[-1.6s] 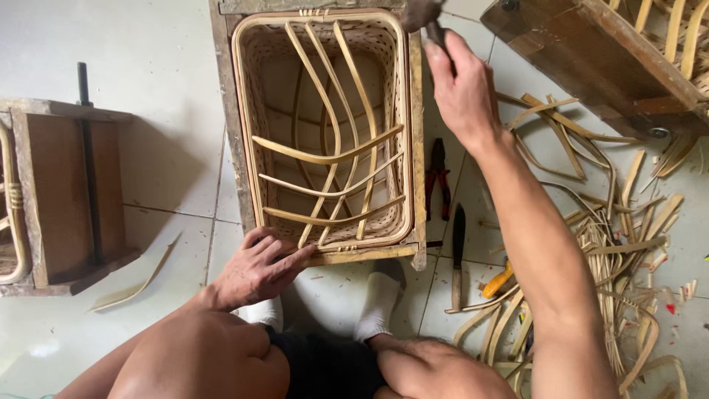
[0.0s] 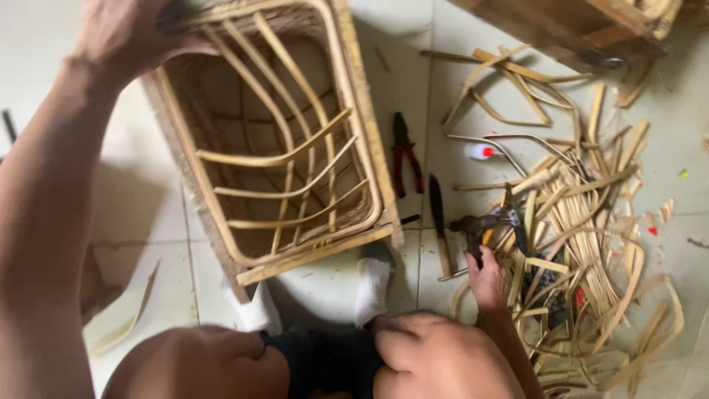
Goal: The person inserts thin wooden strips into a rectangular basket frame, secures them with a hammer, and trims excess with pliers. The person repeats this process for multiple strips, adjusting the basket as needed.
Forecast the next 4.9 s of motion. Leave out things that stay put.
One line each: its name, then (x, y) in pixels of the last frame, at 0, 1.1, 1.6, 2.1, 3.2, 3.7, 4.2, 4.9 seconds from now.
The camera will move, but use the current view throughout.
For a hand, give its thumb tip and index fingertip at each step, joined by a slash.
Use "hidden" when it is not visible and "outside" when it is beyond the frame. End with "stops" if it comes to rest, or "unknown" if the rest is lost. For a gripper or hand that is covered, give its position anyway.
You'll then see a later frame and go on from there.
rectangular woven basket in wooden mold: (271, 139) (285, 154) (298, 173) (309, 157) (316, 160) (314, 153) (311, 151) (276, 167)
thin bamboo strip: hidden hidden (292, 118) (214, 173) (225, 178) (234, 177) (228, 173) (222, 174)
left hand: (214, 52)/(189, 2) (121, 117)/(127, 122) (186, 216)/(143, 208) (189, 270)/(183, 238) (182, 103)/(165, 69) (177, 98)/(192, 85) (176, 98)/(196, 92) (232, 280)/(217, 253)
right hand: (468, 253)/(478, 246) (567, 68)/(562, 71) outside (207, 113)/(204, 90) (199, 124)/(199, 101) (204, 123)/(203, 106) (192, 129)/(197, 107) (494, 156)/(499, 156)

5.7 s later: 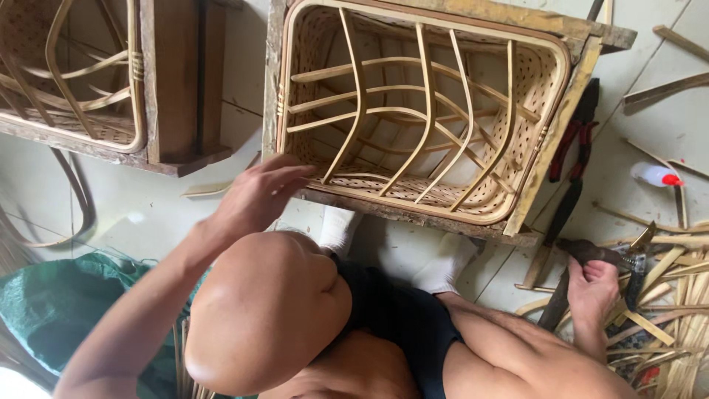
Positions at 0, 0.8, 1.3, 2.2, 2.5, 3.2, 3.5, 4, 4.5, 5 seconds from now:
rectangular woven basket in wooden mold: (421, 113) (376, 116) (392, 101) (390, 80) (381, 79) (392, 90) (389, 87) (382, 83) (370, 87) (393, 75)
red-handled pliers: (578, 127) (578, 127) (578, 127) (261, 123) (259, 127) (338, 145) (324, 144) (351, 135) (394, 16) outside
left hand: (300, 186)/(308, 174) (286, 201)/(292, 216) (278, 171)/(285, 182) (286, 155)/(290, 181) (284, 153)/(288, 179) (297, 156)/(286, 179) (297, 153)/(283, 178) (287, 154)/(279, 176) (283, 155)/(282, 177) (252, 81)/(214, 44)
right hand: (571, 255)/(589, 259) (563, 218)/(565, 217) (575, 131)/(602, 119) (278, 137)/(279, 113) (280, 124)/(291, 114) (366, 139)/(353, 132) (349, 135)/(355, 128) (374, 141)/(355, 125) (376, 61)/(397, 65) (554, 33)/(546, 52)

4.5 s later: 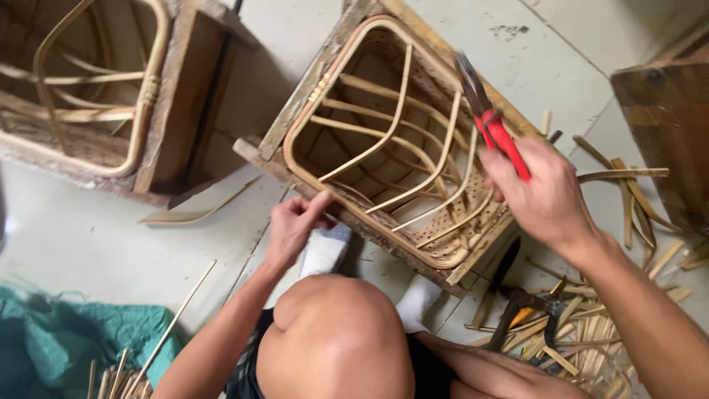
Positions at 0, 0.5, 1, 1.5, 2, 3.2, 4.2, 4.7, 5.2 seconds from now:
rectangular woven basket in wooden mold: (399, 144) (428, 142) (401, 141) (394, 143) (397, 143) (404, 154) (412, 129) (394, 117) (379, 106)
dark-handled hammer: (508, 316) (508, 316) (508, 316) (508, 313) (508, 310) (417, 20) (559, 123) (544, 310) (511, 316)
red-handled pliers: (487, 116) (606, 132) (523, 239) (503, 252) stops
left hand: (328, 197)/(319, 218) (325, 125)/(297, 81) (299, 115)/(296, 106) (300, 127)/(294, 104) (304, 125)/(291, 116) (311, 135)/(290, 118) (316, 116)/(305, 104) unknown
right hand: (490, 156)/(488, 157) (596, 165)/(576, 170) (511, 249)/(499, 257) (522, 292)/(531, 292) (493, 318)/(511, 321) (426, 44)/(423, 43) (556, 169)/(556, 155) (534, 316)/(538, 312) (558, 270)/(579, 271)

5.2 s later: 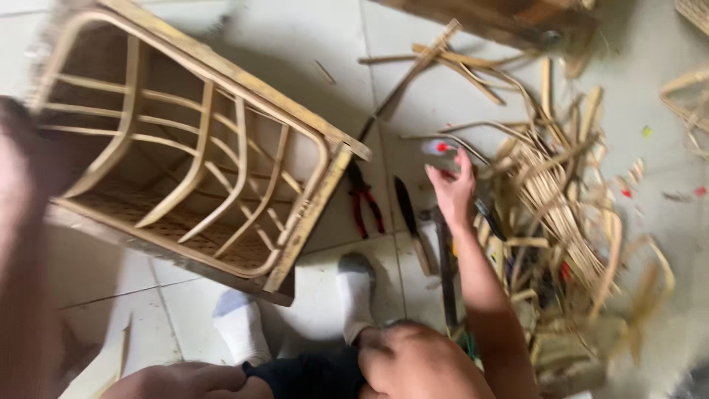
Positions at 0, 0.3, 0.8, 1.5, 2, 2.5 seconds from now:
rectangular woven basket in wooden mold: (183, 150) (208, 142) (177, 157) (170, 150) (173, 155) (176, 157)
small glue bottle with red cap: (436, 147) (445, 140) (63, 55) outside (9, 90) (34, 75)
left hand: (31, 163)/(29, 163) (30, 109)/(26, 97) (40, 135)/outside (64, 148)/(2, 148) (69, 148)/(0, 147) (70, 151)/(1, 149)
right hand: (434, 170)/(454, 156) (436, 131)/(444, 131) (118, 71)/(77, 29) (64, 87)/(9, 64) (71, 79)/(24, 66) (88, 64)/(46, 46)

